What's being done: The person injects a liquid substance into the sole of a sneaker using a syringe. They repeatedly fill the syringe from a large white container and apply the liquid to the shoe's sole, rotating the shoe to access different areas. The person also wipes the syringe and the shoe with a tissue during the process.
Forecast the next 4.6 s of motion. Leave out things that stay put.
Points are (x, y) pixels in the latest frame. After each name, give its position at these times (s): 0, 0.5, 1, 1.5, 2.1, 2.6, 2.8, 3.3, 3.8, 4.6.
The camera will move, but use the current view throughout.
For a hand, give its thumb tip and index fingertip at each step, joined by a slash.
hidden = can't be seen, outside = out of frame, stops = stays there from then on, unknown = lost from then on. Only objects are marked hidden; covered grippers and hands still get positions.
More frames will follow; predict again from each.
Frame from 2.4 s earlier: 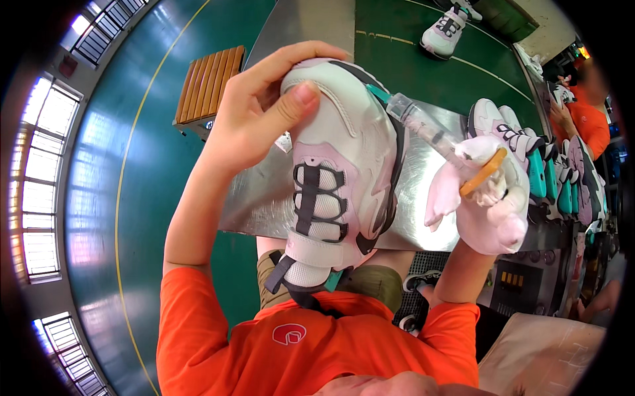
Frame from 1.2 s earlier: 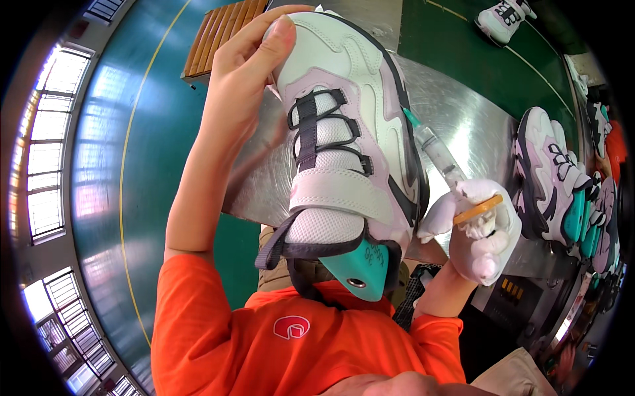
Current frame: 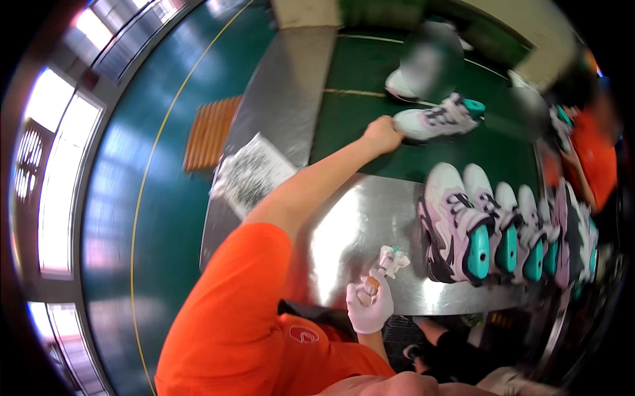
syringe with orange grip: (378, 274) (395, 270) (126, 226) (142, 183) (216, 275) (235, 274) (250, 239) (330, 61) (353, 34) (201, 109)
green needle tip: (394, 249) (237, 230) (123, 206) hidden hidden hidden hidden hidden hidden hidden
left hand: (397, 133)/(390, 124) (161, 255)/(166, 251) (127, 229)/(142, 225) (140, 156)/(144, 167) (303, 232)/(305, 227) (292, 210)/(307, 213) (268, 145)/(280, 146) (276, 53)/(282, 58) (278, 23)/(287, 28) (273, 60)/(276, 64)
right hand: (349, 285)/(371, 272) (372, 279)/(388, 265) (127, 235)/(127, 231) (138, 193)/(143, 193) (207, 264)/(226, 278) (223, 259)/(241, 269) (245, 223)/(259, 229) (312, 60)/(322, 65) (336, 38)/(347, 38) (200, 108)/(209, 104)

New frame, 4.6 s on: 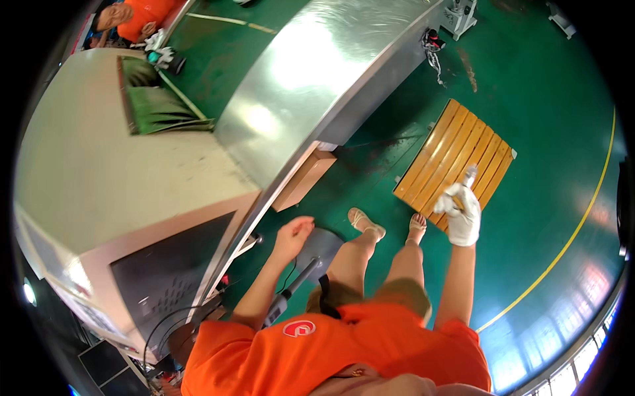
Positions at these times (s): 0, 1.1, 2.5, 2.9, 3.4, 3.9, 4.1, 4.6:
syringe with orange grip: (465, 186) (507, 199) outside (239, 20) (225, 35) (361, 133) (367, 129) (368, 139)
large white plastic bottle: (326, 147) (323, 147) (298, 34) (304, 28) (303, 36) (291, 79) stops
left hand: (309, 222)/(310, 216) (312, 143)/(300, 144) (270, 69)/(209, 27) (291, 63)/(243, 33) (296, 61)/(243, 31) (356, 155)/(358, 146) (365, 126)/(380, 124) (357, 127)/(373, 129)
right hand: (467, 188)/(449, 192) (500, 200)/(493, 206) outside (241, 10)/(260, 10) (236, 26)/(252, 25) (360, 145)/(373, 131) (372, 156)/(381, 113) (390, 174)/(403, 135)

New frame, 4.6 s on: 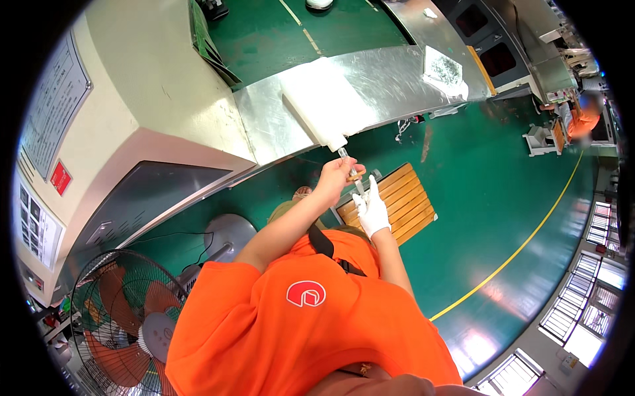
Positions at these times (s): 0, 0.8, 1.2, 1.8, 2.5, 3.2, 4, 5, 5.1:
syringe with orange grip: (350, 168) (352, 169) (341, 162) (343, 185) (342, 184) (360, 257) (307, 226) hidden hidden
large white plastic bottle: (325, 102) (325, 102) (325, 102) (325, 102) (321, 124) (336, 191) (302, 209) (297, 175) (295, 178)
brown cardboard box: (250, 171) (250, 171) (250, 171) (250, 171) (250, 171) (250, 171) (250, 171) (228, 168) (225, 167)
left hand: (348, 157)/(356, 163) (344, 157)/(343, 166) (333, 98)/(316, 71) (330, 122)/(314, 94) (325, 139)/(327, 141) (328, 201)/(337, 200) (298, 206)/(303, 211) (242, 151)/(245, 146) (238, 153)/(241, 148)
right hand: (356, 198)/(374, 176) (355, 194)/(370, 173) (333, 181)/(349, 163) (340, 202)/(345, 188) (342, 203)/(345, 191) (353, 275)/(358, 253) (303, 230)/(312, 225) (307, 193)/(303, 193) (307, 193)/(303, 193)

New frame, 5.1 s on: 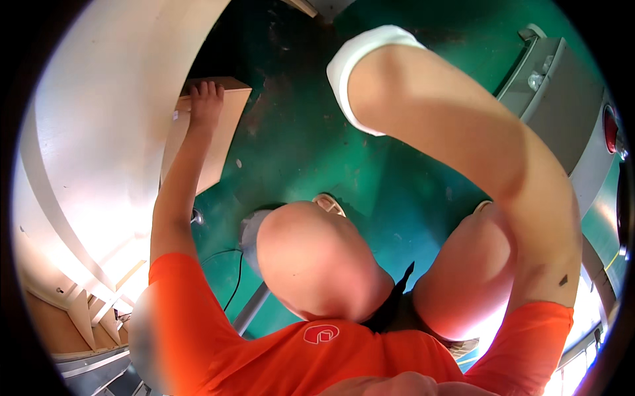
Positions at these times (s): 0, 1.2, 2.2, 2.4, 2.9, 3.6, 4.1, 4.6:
large white plastic bottle: (339, 69) (374, 63) hidden hidden hidden hidden hidden hidden
brown cardboard box: (206, 134) (247, 47) stops
left hand: (212, 97)/(215, 85) (332, 78)/(342, 96) unknown
right hand: (409, 108)/(391, 113) (402, 141)/(384, 125) unknown

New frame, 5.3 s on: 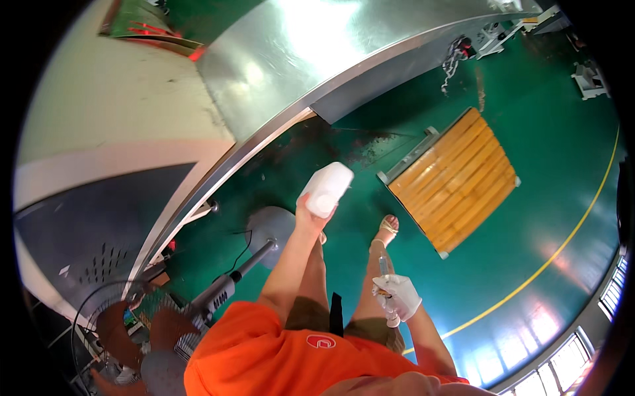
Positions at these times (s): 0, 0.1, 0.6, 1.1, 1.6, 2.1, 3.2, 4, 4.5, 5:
syringe with orange grip: (385, 277) (377, 257) (366, 231) (362, 229) (381, 225) (498, 272) outside outside outside hidden
large white plastic bottle: (326, 188) (312, 178) (316, 129) (303, 121) (342, 116) (342, 116) hidden hidden hidden hidden
left hand: (307, 191)/(319, 183) (299, 184)/(311, 178) (304, 134)/(321, 137) (300, 122)/(315, 129) (361, 231)/(367, 219) unknown
right hand: (374, 281)/(374, 289) (369, 258)/(368, 266) (358, 236)/(356, 239) (355, 233)/(353, 239) (376, 229)/(364, 231) (482, 275)/(480, 270) outside outside outside unknown

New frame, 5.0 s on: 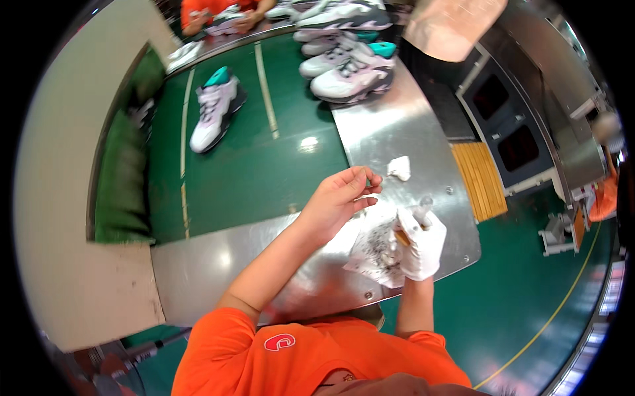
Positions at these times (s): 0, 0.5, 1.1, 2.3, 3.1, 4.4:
syringe with orange grip: (412, 223) (280, 296) (282, 305) (268, 290) (273, 283) (268, 289)
green needle tip: hidden (254, 282) (230, 290) (233, 286) (259, 289) (218, 285)
left hand: (363, 174)/(371, 180) (241, 280)/(254, 276) (223, 293)/(235, 287) (222, 287)/(234, 282) (243, 287)/(256, 284) (215, 285)/(229, 282)
right hand: (399, 211)/(398, 215) (272, 304)/(277, 302) (270, 310)/(277, 310) (259, 298)/(263, 292) (263, 296)/(262, 288) (259, 295)/(268, 299)

